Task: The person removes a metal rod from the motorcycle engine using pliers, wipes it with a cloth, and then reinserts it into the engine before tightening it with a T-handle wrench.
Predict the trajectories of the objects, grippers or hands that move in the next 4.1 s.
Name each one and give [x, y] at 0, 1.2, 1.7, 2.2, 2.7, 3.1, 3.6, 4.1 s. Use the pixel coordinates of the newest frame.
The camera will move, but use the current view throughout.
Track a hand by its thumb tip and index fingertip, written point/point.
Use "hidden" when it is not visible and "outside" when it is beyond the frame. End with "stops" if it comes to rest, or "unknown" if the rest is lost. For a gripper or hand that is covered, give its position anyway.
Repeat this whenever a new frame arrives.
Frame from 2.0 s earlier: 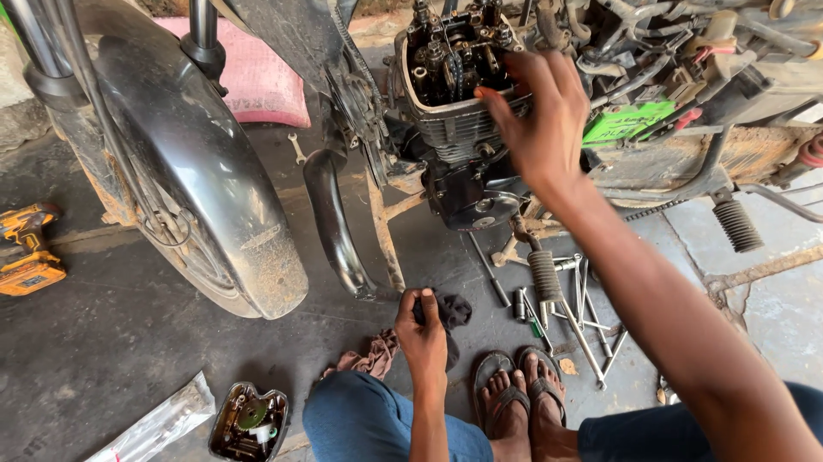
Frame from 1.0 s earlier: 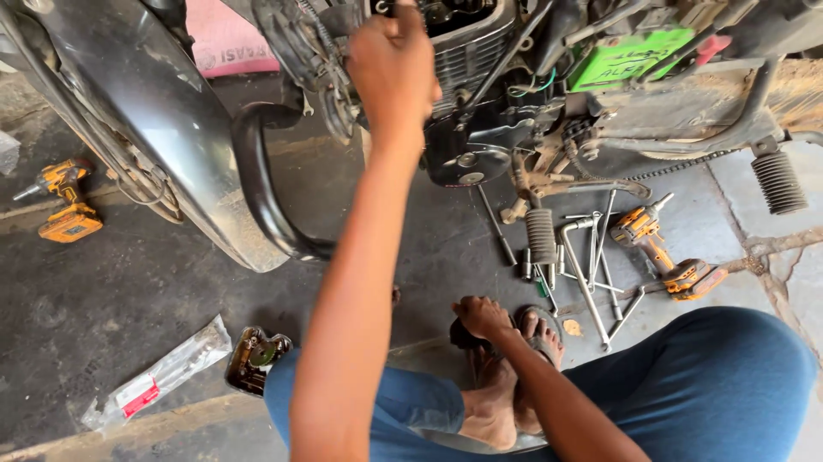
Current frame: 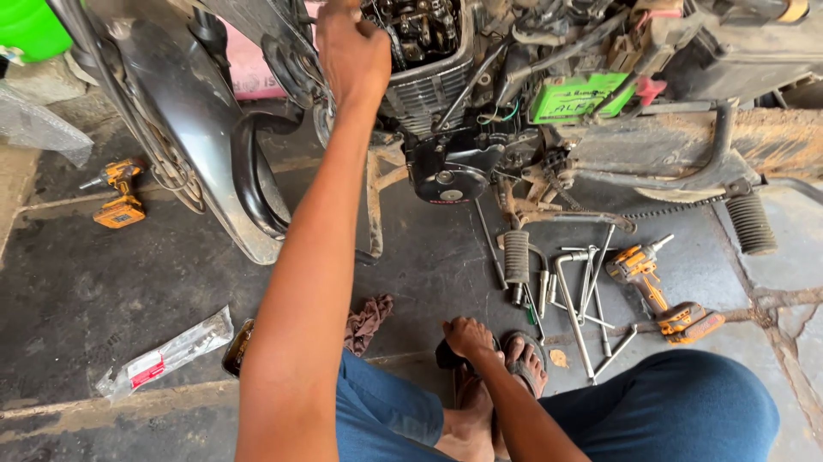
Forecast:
black cloth: [449, 353] [457, 344] [467, 310] stops
left hand: [363, 26]/[363, 17] [372, 12]/[372, 29] [383, 15]/[388, 32] [376, 9]/[389, 19] [378, 15]/[381, 37] [353, 5]/[383, 19] [352, 8]/[384, 19] [359, 10]/[381, 23]
right hand: [443, 322]/[454, 326] [447, 331]/[458, 318] [393, 84]/[391, 106] [378, 53]/[379, 85] [382, 65]/[391, 83] [367, 72]/[382, 34] [367, 69]/[383, 34] [374, 67]/[383, 33]

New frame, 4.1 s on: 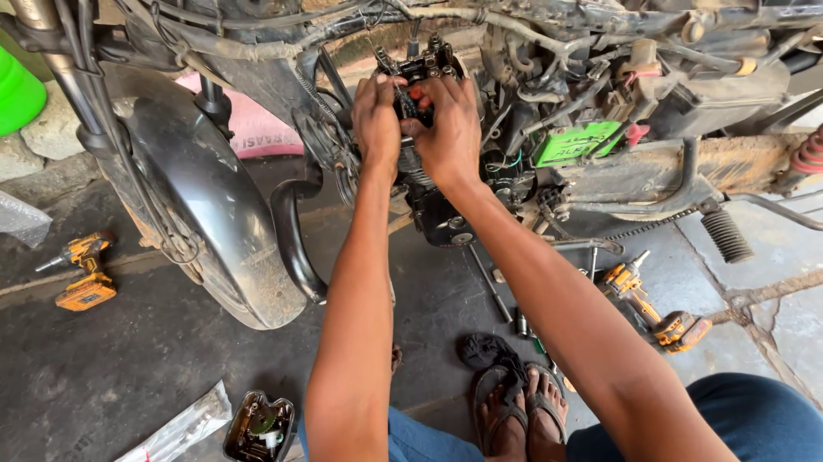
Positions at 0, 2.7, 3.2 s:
left hand: [384, 76]/[402, 86] [429, 173]/[409, 172] [423, 349]/[423, 341]
right hand: [405, 127]/[418, 96] [466, 187]/[466, 183] [496, 385]/[483, 361]

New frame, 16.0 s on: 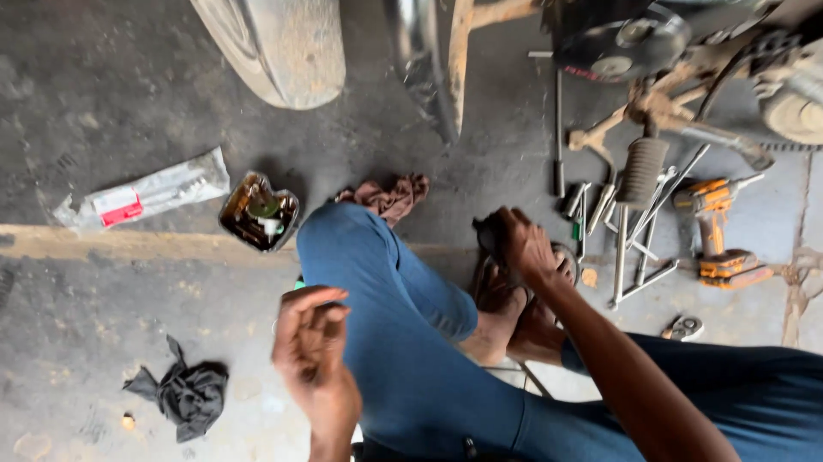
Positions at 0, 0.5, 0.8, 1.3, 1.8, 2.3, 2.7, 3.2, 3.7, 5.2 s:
black cloth: [491, 235] [485, 260] stops
T-handle socket wrench: [649, 237] [649, 237] [649, 237] [649, 237] [649, 237] [649, 237] [649, 237] [649, 237] [653, 221] [803, 200]
L-shaped socket wrench: [621, 250] [621, 250] [621, 250] [621, 250] [621, 250] [621, 250] [621, 250] [600, 267] [610, 242] [610, 242]
long steel ring spanner: [648, 212] [648, 212] [648, 212] [648, 212] [648, 212] [648, 212] [651, 206] [614, 227] [608, 234] [608, 234]
left hand: [340, 316]/[334, 293] [285, 338]/[273, 336] [487, 295]/[485, 273] [565, 248]/[555, 242] [531, 246]/[526, 235] [543, 242]/[537, 228] [546, 239]/[541, 225] [550, 242]/[544, 227] [552, 239]/[544, 228] outside/[799, 205]
right hand: [500, 232]/[499, 216] [520, 258]/[514, 237] [576, 251]/[580, 256] [656, 278]/[655, 273] [645, 261]/[643, 260] [623, 231]/[634, 235] [625, 236]/[631, 235] [605, 245]/[614, 235] [646, 243]/[646, 249] [625, 346]/[667, 248]

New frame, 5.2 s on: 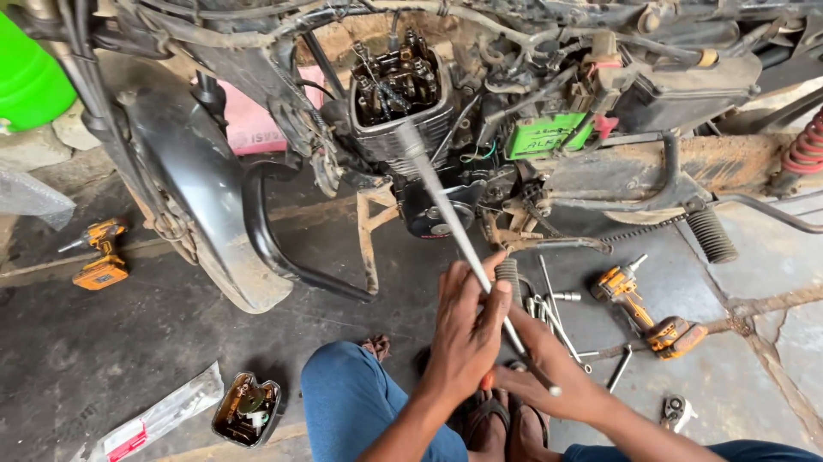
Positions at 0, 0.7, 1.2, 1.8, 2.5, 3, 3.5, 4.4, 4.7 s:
T-handle socket wrench: [473, 257] [438, 196] [412, 161] [396, 160] [370, 114] outside [336, 85] [401, 97] [420, 114]
left hand: [497, 280]/[498, 260] [371, 95]/[381, 71] [387, 93]/[387, 74] [386, 93]/[381, 68] [513, 254]/[486, 244] [502, 229]/[477, 267] [407, 272]/[406, 293] [418, 319]/[391, 288] [467, 276]/[465, 267]
right hand: [484, 382]/[481, 308] [474, 260]/[464, 249] [452, 243]/[443, 227] [422, 233]/[405, 221] [405, 249]/[395, 237] unknown

